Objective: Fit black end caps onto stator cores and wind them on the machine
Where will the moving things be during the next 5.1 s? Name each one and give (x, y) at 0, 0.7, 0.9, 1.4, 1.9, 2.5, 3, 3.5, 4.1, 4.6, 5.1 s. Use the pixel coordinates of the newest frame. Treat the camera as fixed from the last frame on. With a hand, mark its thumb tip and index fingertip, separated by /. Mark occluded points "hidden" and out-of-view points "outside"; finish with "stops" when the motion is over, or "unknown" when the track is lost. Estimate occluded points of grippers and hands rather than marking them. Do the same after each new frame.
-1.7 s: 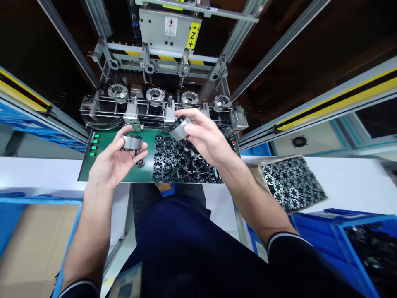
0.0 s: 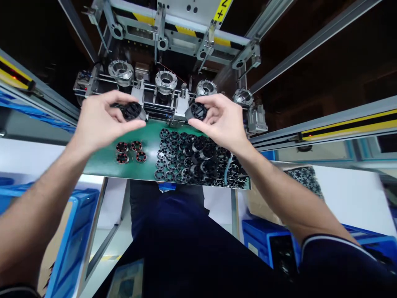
steel stator core with black end caps: (132, 111) (137, 94) (145, 131) (117, 177) (102, 159) (109, 145) (124, 69) (123, 67) (120, 66) stops
steel stator core with black end caps: (197, 112) (180, 98) (173, 73) (168, 76) stops
left hand: (147, 125)/(136, 104) (147, 101)/(140, 87) (155, 139)/(144, 124) (126, 178)/(117, 178) (93, 161)/(112, 161) (100, 147)/(109, 140) (102, 152)/(96, 148) (101, 152)/(98, 149) (96, 158)/(98, 153) (160, 179)/(159, 170) (158, 169)/(161, 164)
right hand: (187, 123)/(195, 105) (172, 106)/(178, 93) (166, 81)/(169, 69) (165, 88)/(164, 73) (160, 107)/(166, 75) (114, 152)/(109, 137) (126, 77)/(121, 65) (122, 85)/(123, 71) (122, 104)/(120, 81) (173, 181)/(172, 175) (173, 172)/(172, 168)

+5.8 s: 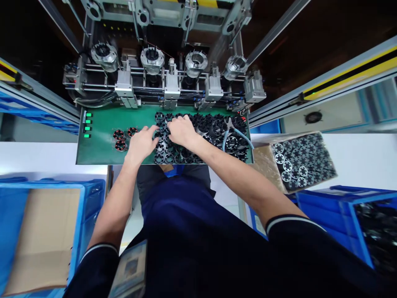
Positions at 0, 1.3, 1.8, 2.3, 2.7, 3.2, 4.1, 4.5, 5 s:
steel stator core with black end caps: hidden (155, 82) (170, 84) (202, 85) (231, 122) (221, 122) (183, 72) (172, 77) (199, 53)
steel stator core with black end caps: hidden (216, 72) (224, 79) (299, 83) (346, 126) (295, 133) (250, 60) (228, 71) (259, 40)
left hand: (157, 140)/(158, 131) (166, 90)/(151, 74) (178, 87)/(169, 75) (212, 85)/(193, 69) (263, 124)/(230, 101) (253, 120)/(218, 107) (195, 88)/(180, 65) (182, 88)/(172, 73) (210, 52)/(196, 40)
right hand: (170, 136)/(171, 132) (201, 80)/(213, 65) (213, 86)/(218, 75) (288, 85)/(258, 84) (336, 145)/(266, 102) (289, 139)/(247, 112) (232, 79)/(241, 56) (213, 84)/(217, 73) (254, 40)/(256, 36)

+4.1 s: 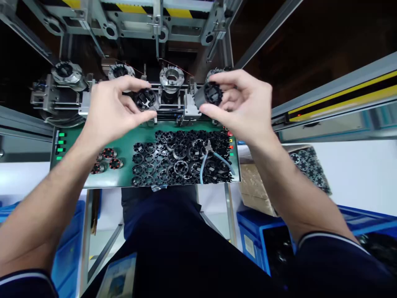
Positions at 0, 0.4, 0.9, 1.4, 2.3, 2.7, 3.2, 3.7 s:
steel stator core with black end caps: (146, 99) (143, 96) (162, 73) (179, 76) (133, 169) (133, 174) (155, 105) (170, 71)
steel stator core with black end caps: (210, 95) (200, 94) (234, 58) (250, 61) (223, 68) (218, 75) stops
left hand: (160, 117)/(144, 90) (153, 110)/(144, 92) (166, 84)/(155, 66) (176, 89)/(161, 82) (130, 168)/(129, 166) (128, 186)/(130, 169) (103, 142)/(90, 126) (75, 97)/(56, 72)
right hand: (196, 111)/(207, 83) (188, 105)/(193, 91) (228, 58)/(233, 51) (239, 81)/(227, 60) (215, 84)/(215, 69) (181, 129)/(168, 103) (160, 119)/(158, 97) (171, 85)/(168, 70)

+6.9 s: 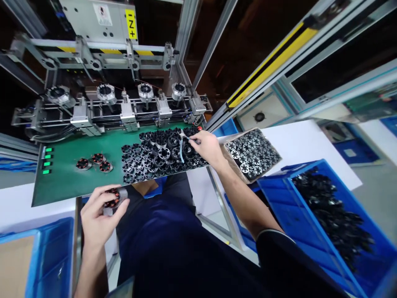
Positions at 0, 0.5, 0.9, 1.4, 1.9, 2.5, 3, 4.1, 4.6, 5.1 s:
copper-wound stator: (115, 199) (126, 199) (140, 201) (133, 201) (132, 206) (129, 205) (126, 205) outside hidden hidden
blue-handled cutting pliers: (184, 139) (202, 150) (172, 192) (153, 186) (159, 185) (153, 211) (151, 214) (146, 213) (140, 223) (154, 210)
left hand: (124, 199)/(117, 202) (139, 203)/(131, 204) (153, 204)/(144, 204) (136, 202)/(138, 204) (135, 217)/(141, 209) unknown
right hand: (191, 140)/(190, 140) (206, 147)/(206, 144) (158, 200)/(152, 197) (139, 213)/(150, 209) (157, 214)/(164, 215) (156, 221)/(146, 216) (152, 222)/(141, 222) (151, 219)/(153, 209) (146, 223)/(145, 220) (155, 214)/(152, 212)

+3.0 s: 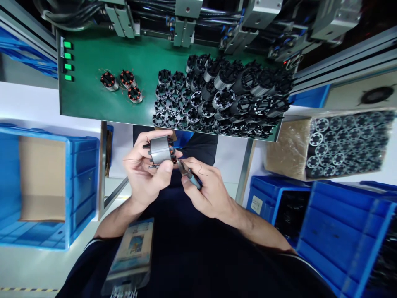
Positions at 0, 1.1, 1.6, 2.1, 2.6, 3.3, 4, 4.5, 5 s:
copper-wound stator: (161, 151) (74, 188) hidden hidden hidden hidden hidden hidden hidden
copper-wound stator: (135, 94) (135, 94) (135, 94) (131, 99) (173, 147) (167, 144) (164, 147) (148, 140) (28, 178)
blue-handled cutting pliers: (187, 172) (175, 157) (168, 165) (185, 163) (233, 143) (241, 152) (186, 168) (176, 154) (183, 155)
left hand: (170, 161)/(166, 162) (75, 184)/(79, 188) (58, 170)/(61, 166) (140, 103)/(135, 105) (186, 157)/(178, 152) (167, 153)/(170, 152) (177, 160)/(165, 153) (155, 142)/(149, 147) (40, 170)/(43, 177)
right hand: (181, 178)/(168, 174) (170, 167)/(172, 158) (166, 170)/(163, 166) (179, 166)/(174, 162) (184, 149)/(181, 142) (198, 165)/(202, 167) (180, 175)/(174, 172) (174, 161)/(164, 157) (179, 161)/(175, 157)

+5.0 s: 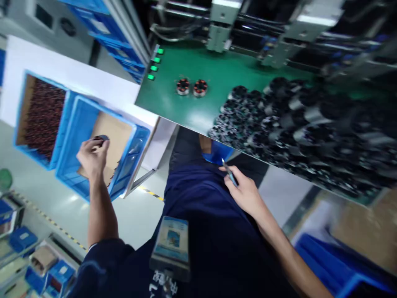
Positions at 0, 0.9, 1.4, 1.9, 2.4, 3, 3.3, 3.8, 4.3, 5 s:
copper-wound stator: (183, 86) (183, 86) (180, 88) (253, 170) (244, 168) (238, 158) (236, 158) (230, 155) (230, 159) (200, 150)
blue-handled cutting pliers: (228, 172) (205, 177) (237, 184) (364, 201) (331, 184) (343, 184) (341, 189) (378, 199) (245, 189) (213, 163)
left hand: (109, 140)/(107, 146) (127, 125)/(125, 118) (187, 96)/(180, 97) (268, 184)/(257, 175) (248, 175)/(249, 175) (247, 182)/(223, 170) (241, 173)/(232, 164) (237, 168)/(232, 166) (237, 170)/(235, 166) (208, 151)/(196, 156)
right hand: (223, 177)/(218, 170) (202, 180)/(198, 176) (229, 186)/(222, 179) (271, 185)/(261, 167) (265, 180)/(249, 173) (294, 215)/(276, 206) (278, 201)/(266, 197) (292, 199)/(286, 185) (233, 191)/(230, 184) (211, 168)/(203, 163)

